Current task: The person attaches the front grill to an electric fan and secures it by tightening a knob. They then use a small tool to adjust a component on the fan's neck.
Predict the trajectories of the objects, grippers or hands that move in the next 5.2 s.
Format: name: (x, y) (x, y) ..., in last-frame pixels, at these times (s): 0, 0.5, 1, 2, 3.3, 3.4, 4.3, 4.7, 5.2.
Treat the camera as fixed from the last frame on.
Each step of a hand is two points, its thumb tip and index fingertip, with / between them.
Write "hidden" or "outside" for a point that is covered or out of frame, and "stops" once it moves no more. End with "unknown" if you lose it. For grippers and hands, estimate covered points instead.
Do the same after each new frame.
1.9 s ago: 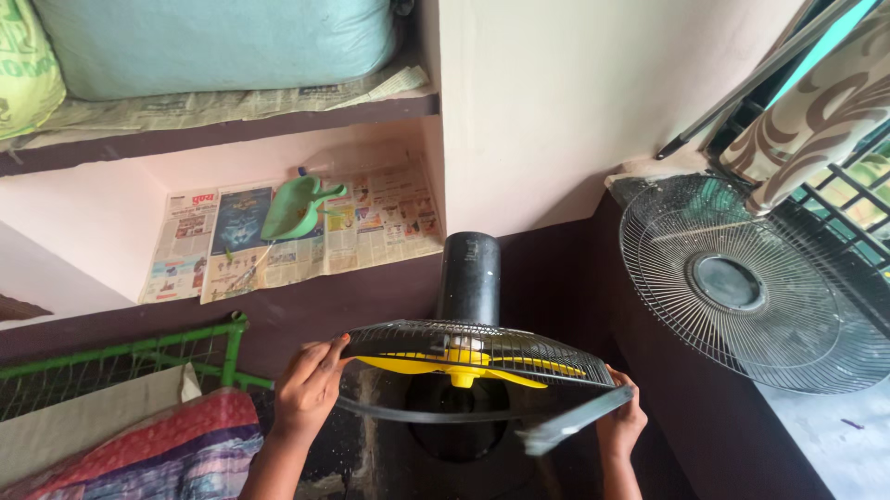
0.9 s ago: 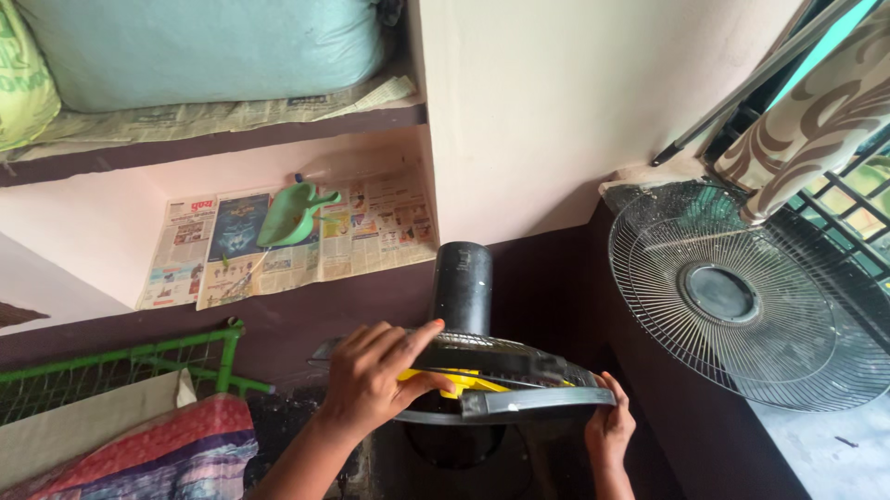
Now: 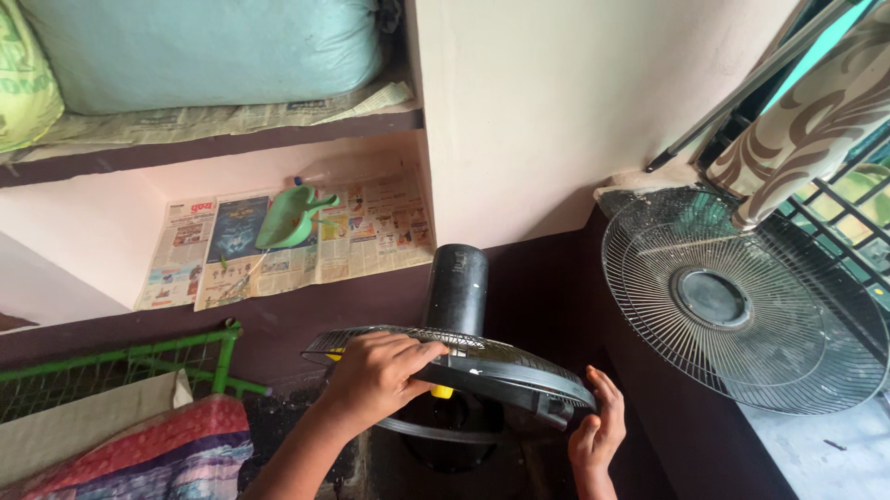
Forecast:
black plastic fan guard rim ring: (473, 385) (447, 367) (448, 371) (496, 403) (499, 414) (500, 414) (455, 368) (465, 364) (464, 367)
left hand: (436, 386)/(442, 346) (368, 370)/(382, 336) (322, 360)/(319, 335) (284, 389)/(295, 373) (276, 396)/(288, 377) (277, 394)/(287, 376) (370, 367)/(356, 336) (389, 369)/(378, 320) (400, 359)/(394, 320)
right hand: (593, 414)/(596, 371) (528, 380)/(538, 356) (594, 379)/(598, 353) (720, 413)/(691, 392) (715, 403)/(683, 389) (716, 401)/(680, 385) (588, 390)/(585, 362) (579, 395)/(588, 360) (578, 389)/(580, 355)

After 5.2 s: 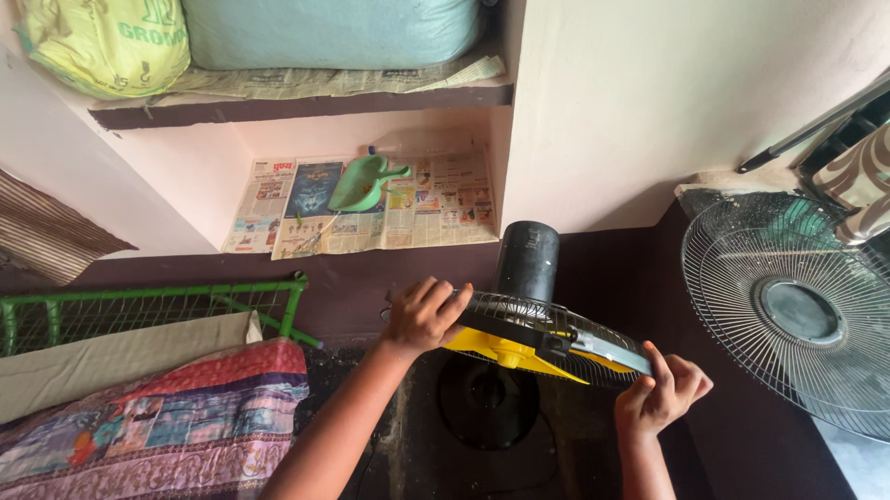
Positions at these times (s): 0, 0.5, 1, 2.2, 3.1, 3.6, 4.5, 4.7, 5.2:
black plastic fan guard rim ring: (531, 337) (530, 338) (528, 332) (501, 341) (509, 353) (508, 373) (519, 351) (514, 344) (520, 339)
left hand: (472, 321)/(468, 285) (466, 335)/(446, 296) (473, 335)/(454, 290) (384, 337)/(384, 325) (444, 358)/(440, 345) (462, 348)/(460, 343) (517, 351)/(509, 340) (530, 355)/(517, 337) (533, 362)/(521, 348)
right hand: (645, 374)/(648, 344) (638, 369)/(641, 338) (570, 362)/(579, 321) (535, 357)/(545, 323) (542, 355)/(550, 323) (538, 366)/(545, 328) (545, 348)/(550, 311) (554, 342)/(559, 306) (560, 333)/(568, 300)

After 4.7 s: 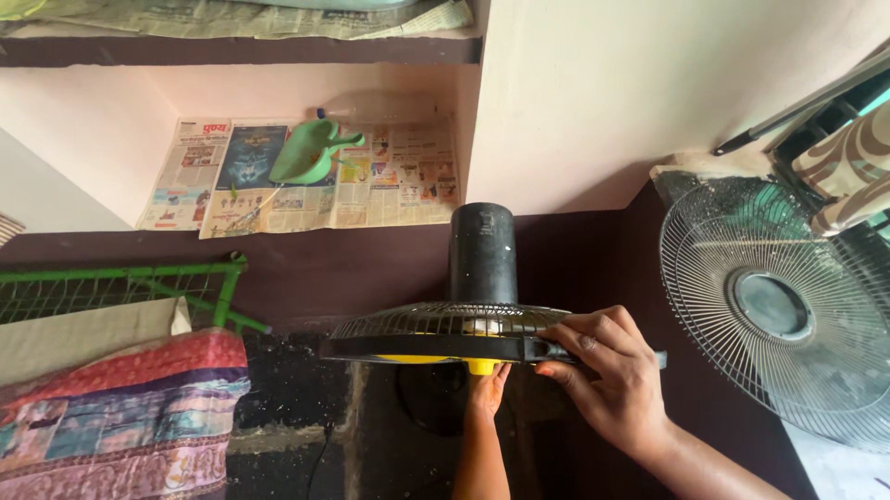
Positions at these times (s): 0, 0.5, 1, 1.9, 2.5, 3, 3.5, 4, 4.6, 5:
black plastic fan guard rim ring: (487, 347) (494, 341) (495, 344) (496, 347) (511, 352) (530, 357) (569, 326) (576, 382) (578, 426) (530, 392)
left hand: (502, 348)/(489, 327) (505, 354)/(492, 339) (551, 364)/(538, 339) (543, 343)/(559, 341) (534, 345)/(550, 325) (545, 340)/(564, 336) (546, 341)/(544, 336) (550, 346)/(543, 339) (550, 348)/(546, 344) (534, 346)/(545, 336)
right hand: (541, 372)/(547, 328) (549, 361)/(559, 320) (563, 359)/(570, 317) (554, 365)/(567, 320) (559, 367)/(574, 324) (569, 368)/(583, 314) (630, 362)/(660, 306) (652, 370)/(658, 333) (649, 370)/(655, 332) (578, 360)/(571, 331)

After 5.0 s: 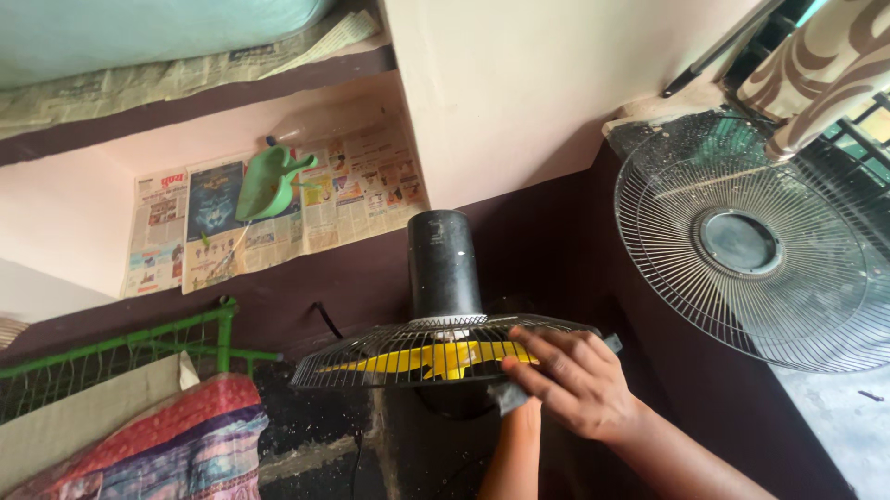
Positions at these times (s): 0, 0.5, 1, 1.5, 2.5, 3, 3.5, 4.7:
black plastic fan guard rim ring: (512, 394) (507, 384) (527, 384) (442, 383) (484, 373) (500, 384) (493, 395) (493, 350)
left hand: (522, 337)/(530, 325) (509, 342)/(523, 331) (389, 354)/(394, 346) (295, 325)/(294, 333) (260, 350)/(285, 366) (280, 351)/(297, 368) (318, 361)/(320, 376) (319, 398)/(322, 368)
right hand: (530, 372)/(512, 349) (503, 374)/(473, 353) (501, 365)/(487, 351) (508, 366)/(496, 354) (751, 359)/(732, 366) (746, 354)/(738, 342) (665, 329)/(660, 306) (692, 332)/(672, 308)

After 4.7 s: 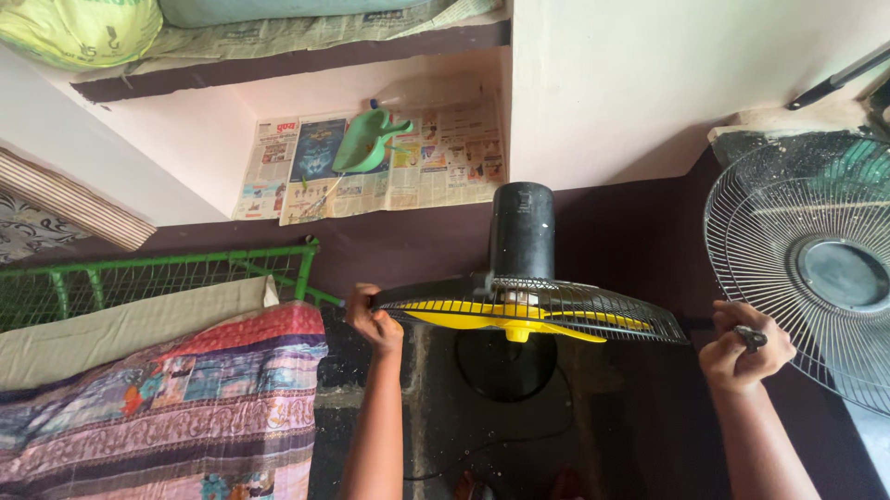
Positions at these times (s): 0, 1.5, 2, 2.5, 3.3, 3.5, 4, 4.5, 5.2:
black plastic fan guard rim ring: (535, 308) (519, 321) (517, 324) (500, 334) (513, 325) (508, 323) (506, 317) (519, 321) (474, 313)
left hand: (377, 314)/(381, 297) (423, 307)/(401, 277) (433, 319)/(428, 289) (439, 300)/(434, 304) (451, 292)/(451, 287) (451, 291)/(453, 289) (450, 284)/(467, 294) (496, 311)/(511, 298) (562, 343)/(552, 305)
right hand: (739, 326)/(725, 306) (641, 349)/(654, 302) (623, 354)/(626, 311) (574, 366)/(584, 323) (639, 354)/(649, 317) (607, 356)/(621, 315) (574, 351)/(594, 302) (572, 341)/(598, 294) (567, 340)/(576, 303)

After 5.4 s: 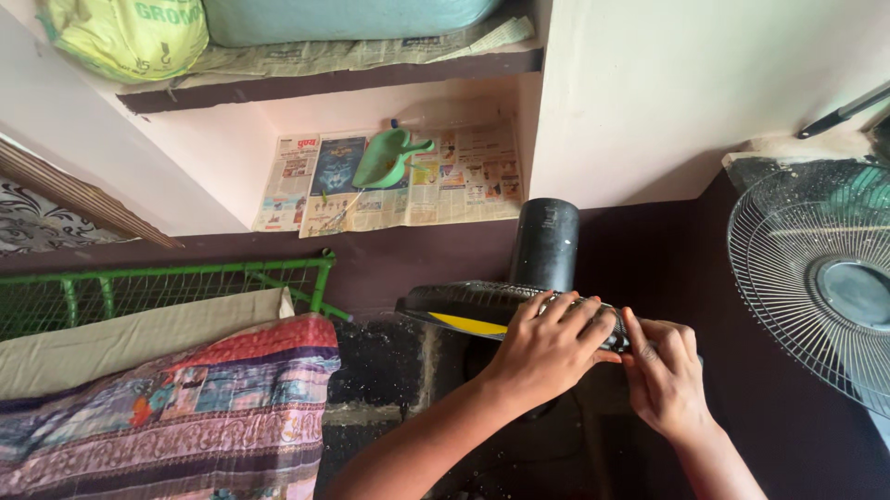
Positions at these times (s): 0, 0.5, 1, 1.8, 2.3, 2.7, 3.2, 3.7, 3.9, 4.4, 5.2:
black plastic fan guard rim ring: (515, 317) (513, 311) (530, 312) (533, 320) (531, 319) (532, 319) (530, 319) (532, 316) (532, 315) (516, 318) (522, 326)
left hand: (608, 355)/(605, 313) (607, 362)/(608, 315) (618, 351)/(609, 323) (639, 350)/(628, 319) (639, 350)/(625, 320) (638, 354)/(626, 323) (638, 355)/(624, 326) (639, 355)/(625, 325) (637, 355)/(626, 326) (623, 355)/(629, 293) (403, 303)/(406, 289)
right hand: (625, 351)/(626, 311) (625, 363)/(637, 312) (689, 370)/(685, 334) (664, 368)/(680, 370) (651, 372)/(662, 379) (651, 373)/(661, 380) (644, 375)/(655, 382) (643, 381)/(692, 352) (692, 388)/(713, 350) (613, 365)/(626, 331) (589, 351)/(597, 337)

